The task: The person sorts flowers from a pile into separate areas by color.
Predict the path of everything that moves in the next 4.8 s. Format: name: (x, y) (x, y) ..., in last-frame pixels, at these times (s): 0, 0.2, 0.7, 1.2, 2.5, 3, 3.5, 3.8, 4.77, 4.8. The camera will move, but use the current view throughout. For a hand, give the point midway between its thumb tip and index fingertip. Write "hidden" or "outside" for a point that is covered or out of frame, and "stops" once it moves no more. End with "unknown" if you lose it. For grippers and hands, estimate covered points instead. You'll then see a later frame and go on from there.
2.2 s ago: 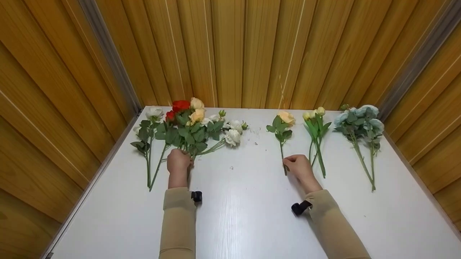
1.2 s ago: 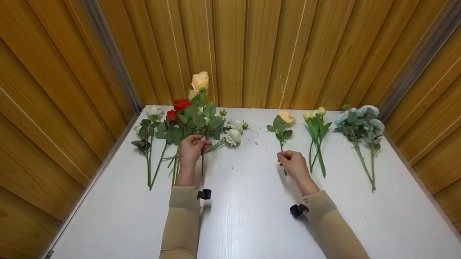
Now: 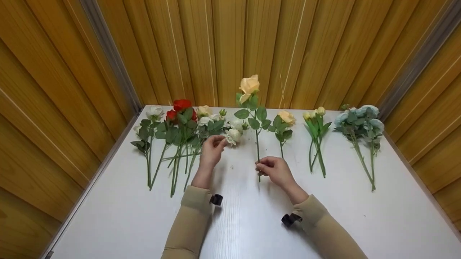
peach rose with leaves: (256, 126) (267, 123) (282, 133) (282, 134) (280, 137) stops
cream rose with bare stem: (195, 150) (195, 150) (195, 150) (193, 151) (201, 135) (211, 121) (242, 126) (250, 129) (288, 132) (288, 133)
left hand: (229, 141) (206, 140) (185, 149) (196, 159) (207, 150) (219, 145) (248, 150) (256, 154) (196, 155) (196, 156)
right hand: (261, 167) (271, 161) (289, 162) (289, 164) (289, 164) (279, 162) (256, 170) (255, 173) (287, 164) (288, 165)

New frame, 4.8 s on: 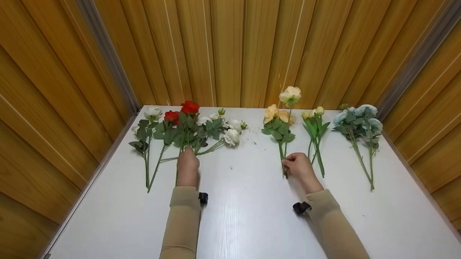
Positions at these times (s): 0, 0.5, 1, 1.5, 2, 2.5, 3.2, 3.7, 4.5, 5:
leafy white flower spray with bud: (201, 138) (201, 138) (199, 134) (198, 130) (213, 120) (241, 123) (245, 131) (246, 135) (242, 137) (238, 140)
white flower spray with long bare stem: (212, 147) (212, 147) (212, 147) (212, 147) (212, 147) (212, 147) (212, 147) (205, 150) (205, 149) (211, 134)
left hand: (195, 156) (186, 162) unknown
right hand: (287, 165) (287, 170) (288, 169) (288, 166) (274, 165) (249, 177) (256, 173) (256, 165) (249, 167) (246, 170)

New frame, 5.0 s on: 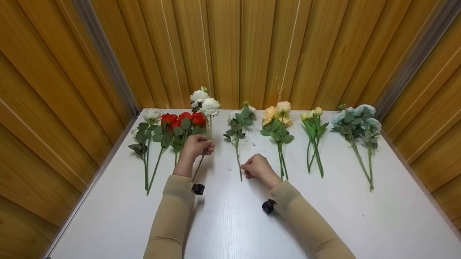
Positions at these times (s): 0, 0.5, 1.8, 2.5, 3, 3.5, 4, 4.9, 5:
white flower spray with long bare stem: (208, 135) (221, 140) (252, 133) (253, 140) stops
long-stemmed red rose: (177, 151) (177, 151) (177, 151) (177, 151) (178, 151) (178, 146) (199, 135) (217, 136) (218, 136)
left hand: (216, 145) (230, 140) (196, 146) (180, 161) (183, 158) (184, 152) (205, 140) (191, 157) (190, 158)
right hand: (245, 171) (237, 171) (251, 158) (253, 166) (253, 165) (252, 162) (227, 161) (219, 164) (219, 163)

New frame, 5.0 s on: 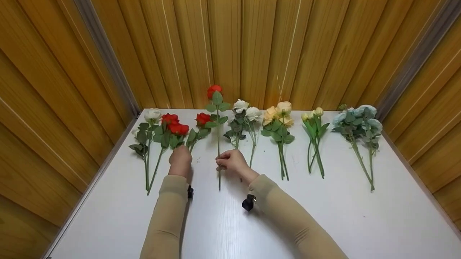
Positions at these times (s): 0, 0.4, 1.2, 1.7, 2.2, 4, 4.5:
long-stemmed red rose: (218, 137) (218, 140) (213, 144) stops
red rose: (190, 148) (192, 148) (191, 135) (199, 132) (210, 135) (216, 145) (216, 145)
red rose: (176, 150) (176, 150) (176, 150) (176, 150) (176, 150) (180, 147) (195, 143)
left hand: (190, 158) (192, 161) (198, 143) (206, 143) (212, 145) (187, 151) (199, 139)
right hand: (220, 163) (219, 164) (216, 169) (210, 162) (213, 163) (218, 168) (204, 172)

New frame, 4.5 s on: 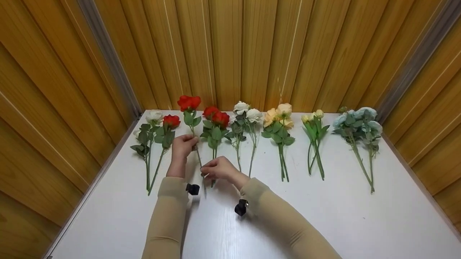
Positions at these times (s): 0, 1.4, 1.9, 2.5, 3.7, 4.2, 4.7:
red rose: (196, 144) (213, 141) stops
red rose: (162, 153) (162, 153) (165, 152) (169, 147) (216, 127) (217, 140) (217, 141)
left hand: (200, 140) (163, 157) (166, 162) (172, 160) (192, 141) (156, 154) (150, 165)
right hand: (205, 172) (218, 171) (218, 171) (220, 165) (213, 162) (217, 166) (218, 169)

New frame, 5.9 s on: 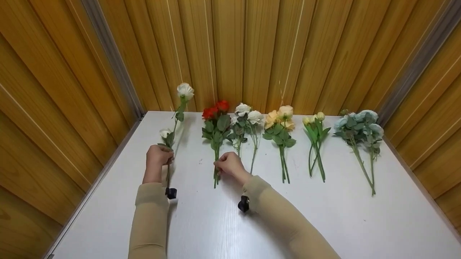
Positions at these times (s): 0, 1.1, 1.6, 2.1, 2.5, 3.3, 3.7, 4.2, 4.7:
large white rose: (174, 135) (229, 118) (252, 136) stops
small white rosebud with dark leaves: (168, 154) (167, 156) (167, 156) (169, 156) (170, 156) (194, 136) (220, 134) (242, 137) (244, 142)
left hand: (176, 156) (208, 146) (170, 160) unknown
right hand: (219, 167) (227, 168) (251, 174) (253, 177) (254, 174) (235, 172) (225, 171) (243, 168) (250, 169)

